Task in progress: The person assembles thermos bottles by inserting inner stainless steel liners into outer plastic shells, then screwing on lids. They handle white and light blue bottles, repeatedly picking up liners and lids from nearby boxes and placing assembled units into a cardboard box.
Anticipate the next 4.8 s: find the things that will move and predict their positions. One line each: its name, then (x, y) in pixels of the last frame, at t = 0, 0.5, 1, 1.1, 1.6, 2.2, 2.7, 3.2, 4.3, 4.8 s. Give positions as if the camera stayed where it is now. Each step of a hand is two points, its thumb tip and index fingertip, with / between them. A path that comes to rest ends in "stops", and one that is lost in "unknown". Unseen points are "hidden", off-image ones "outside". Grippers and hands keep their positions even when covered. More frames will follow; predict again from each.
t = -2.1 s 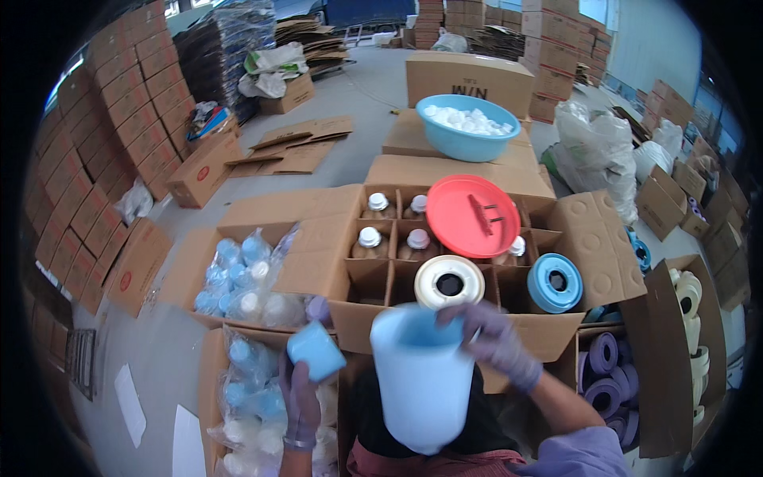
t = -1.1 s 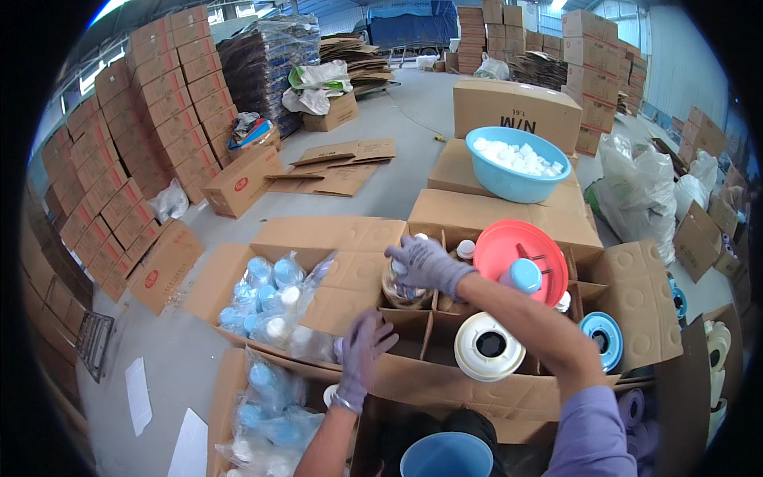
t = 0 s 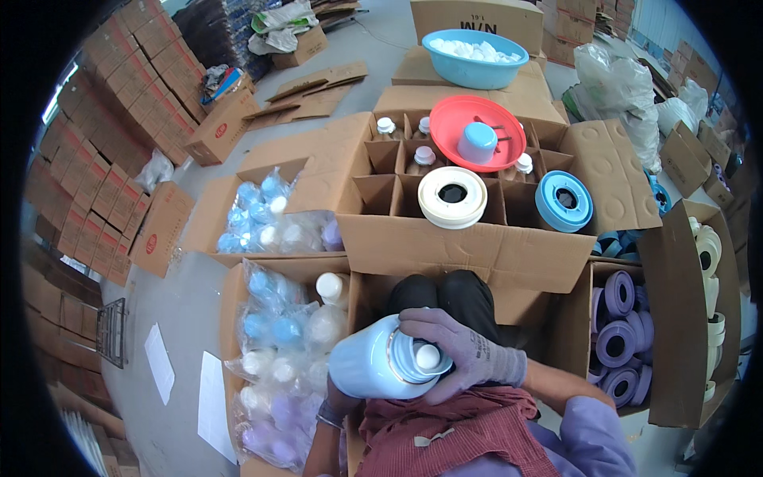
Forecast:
light blue thermos shell: (379, 361) (382, 338) (386, 322) (387, 315) (442, 349) (442, 349) (442, 349) (437, 358) (480, 390) (472, 354)
silver thermos liner: (426, 357) (416, 310) (463, 322) (459, 322) (440, 318) (440, 318) (440, 318) hidden hidden hidden
blue threaded base ring: (564, 200) (564, 200) (564, 200) (564, 200) (563, 187) (440, 214) (426, 233) (433, 304) (534, 384) (541, 362)
left hand: (379, 379)/(371, 355) (395, 368)/(393, 343) (357, 315)/(361, 294) (358, 293)/(365, 271) (458, 270)/(455, 247) (441, 251)/(430, 218) (433, 280)/(418, 230) (420, 336)/(430, 300) (453, 380)/(462, 357) (459, 367)/(467, 354)
right hand: (427, 387)/(409, 324) (397, 349)/(391, 277) (445, 356)/(453, 292) (469, 378)/(467, 333) (560, 206)/(561, 178) (453, 220)/(437, 240) (422, 265)/(415, 222) (455, 277)/(441, 277) (529, 356)/(523, 340) (544, 310)/(516, 316)

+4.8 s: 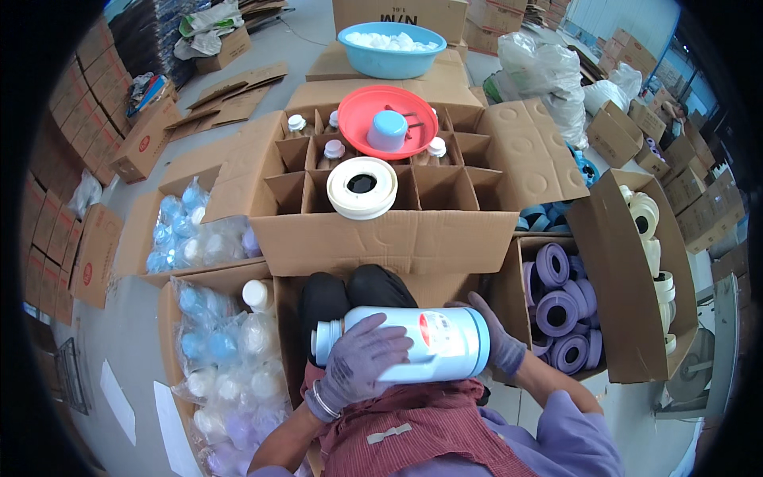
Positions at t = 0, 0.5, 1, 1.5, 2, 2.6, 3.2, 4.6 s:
light blue thermos shell: (405, 345) (388, 334) (379, 306) (370, 305) (337, 261) (304, 148) (254, 278) (344, 326)
light blue cup cap: (387, 130) (387, 130) (387, 130) (387, 130) (387, 130) (384, 207) hidden (276, 254)
blue threaded base ring: (478, 342) (445, 296) (453, 289) (424, 258) (382, 206) (234, 92) (231, 217) hidden
red two-pronged tool: (409, 120) (409, 120) (409, 120) (409, 120) (409, 120) (409, 120) (404, 119) (393, 120)
left hand: (391, 359)/(396, 346) (350, 318)/(350, 313) (361, 329)/(367, 304) (324, 294)/(327, 287) (286, 278)/(281, 260) (326, 217)/(325, 205) (217, 290)/(234, 276) (331, 318)/(324, 298)
right hand: (473, 290)/(445, 301) (437, 276)/(428, 253) (439, 240)/(412, 255) (415, 236)/(397, 220) (381, 184)/(371, 166) (377, 232)/(389, 190) (388, 121)/(400, 115) (401, 133)/(406, 123)

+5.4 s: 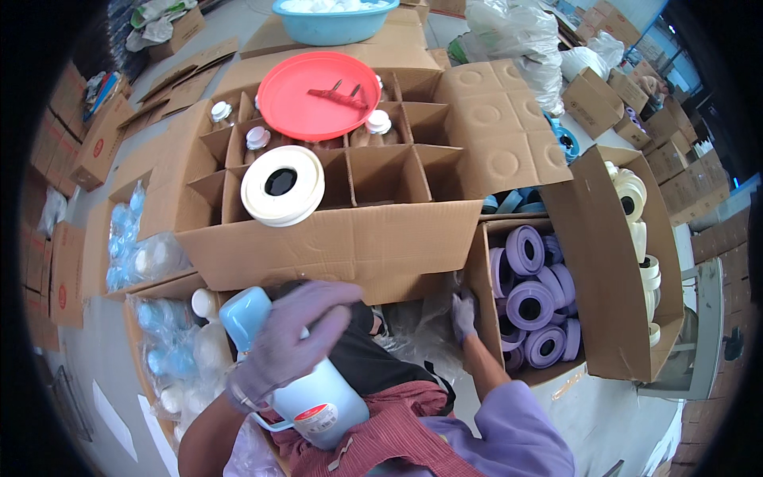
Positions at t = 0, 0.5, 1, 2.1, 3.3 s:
light blue thermos shell: (310, 391) (310, 391) (310, 391) (175, 359) hidden
light blue cup cap: (247, 315) (247, 315) (247, 315) (151, 409) hidden
clear plastic bag: (432, 328) (424, 328) (279, 271) (181, 365) hidden
left hand: (332, 318)/(346, 299) (434, 328)/(426, 328) (197, 323)/(198, 314) (205, 394)/(201, 382) (181, 380)/(157, 337)
right hand: (449, 290)/(452, 290) (430, 339)/(402, 330) (321, 273)/(319, 270) (220, 334)/(213, 320) (286, 247)/(273, 274)

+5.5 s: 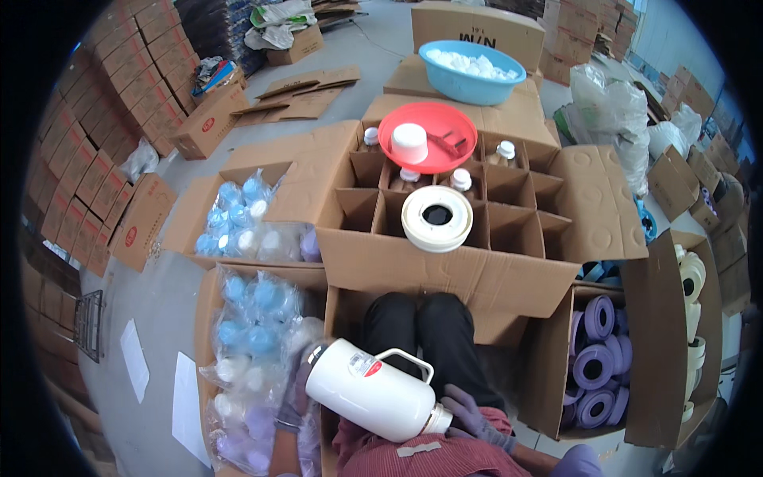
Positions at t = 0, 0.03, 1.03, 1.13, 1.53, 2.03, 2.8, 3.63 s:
white thermos shell: (374, 390) (376, 396) (361, 349) (374, 364) (391, 343) (389, 354) (407, 371) (407, 371)
silver thermos liner: (315, 359) (317, 366) (394, 327) (398, 355) (460, 336) (465, 363) (403, 345) (403, 345)
white threaded base ring: (436, 218) (436, 218) (436, 218) (436, 218) (436, 218) (436, 218) (406, 239) (407, 258)
left hand: (317, 364)/(311, 334) (326, 375)/(318, 346) (381, 363)/(372, 335) (378, 365)/(371, 337) (366, 356)/(365, 330) (337, 333)/(339, 317) (346, 242)/(403, 230) (399, 299)/(389, 251)
right hand: (446, 428)/(445, 398) (441, 428)/(440, 395) (370, 373)/(367, 299) (382, 395)/(370, 324) (437, 371)/(449, 304) (435, 396)/(453, 327) (437, 239)/(439, 191) (429, 251)/(403, 274)

